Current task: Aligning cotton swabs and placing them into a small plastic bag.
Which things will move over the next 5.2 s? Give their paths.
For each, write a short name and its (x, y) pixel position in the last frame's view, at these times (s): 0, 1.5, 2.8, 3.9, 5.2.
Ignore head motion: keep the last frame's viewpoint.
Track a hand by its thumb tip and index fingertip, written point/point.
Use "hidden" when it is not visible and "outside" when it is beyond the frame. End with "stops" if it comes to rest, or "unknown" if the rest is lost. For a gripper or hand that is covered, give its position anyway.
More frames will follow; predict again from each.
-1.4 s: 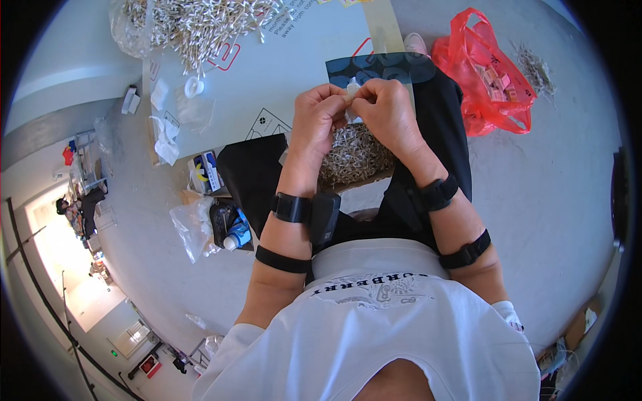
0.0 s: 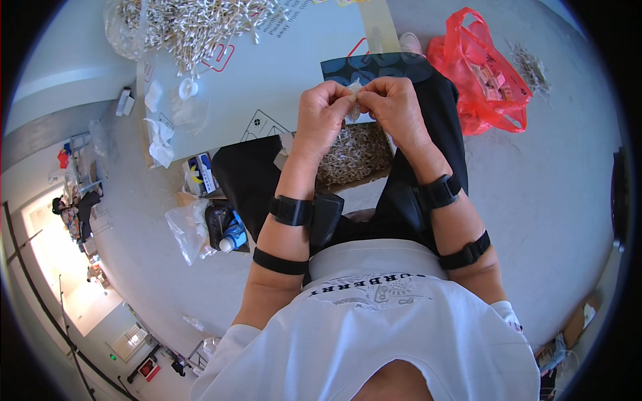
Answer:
small clear plastic bag of cotton swabs: (354, 101) (344, 99) (344, 98) (328, 96) (334, 114)
left hand: (354, 97)/(355, 103) (344, 97)/(339, 97) (342, 90)/(342, 95) (334, 100)/(321, 100) (298, 97)/(313, 91)
right hand: (359, 96)/(360, 101) (345, 95)/(349, 95) (345, 87)/(352, 88) (343, 83)/(341, 88) (359, 145)/(348, 85)

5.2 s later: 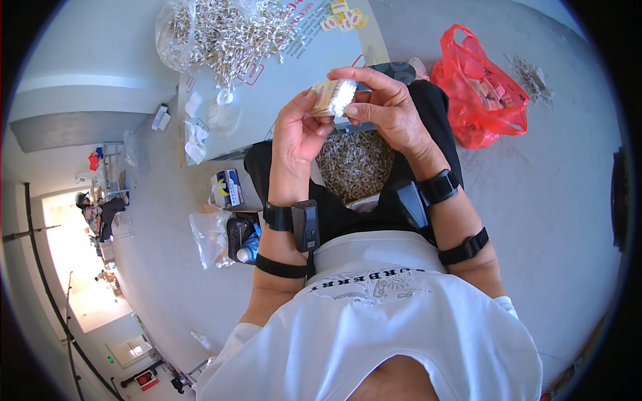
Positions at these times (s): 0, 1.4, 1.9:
left hand: (307, 91)/(320, 88) (301, 88)/(304, 79) (306, 87)/(308, 83)
right hand: (347, 113)/(336, 71) (365, 105)/(361, 64) (371, 94)/(369, 94)

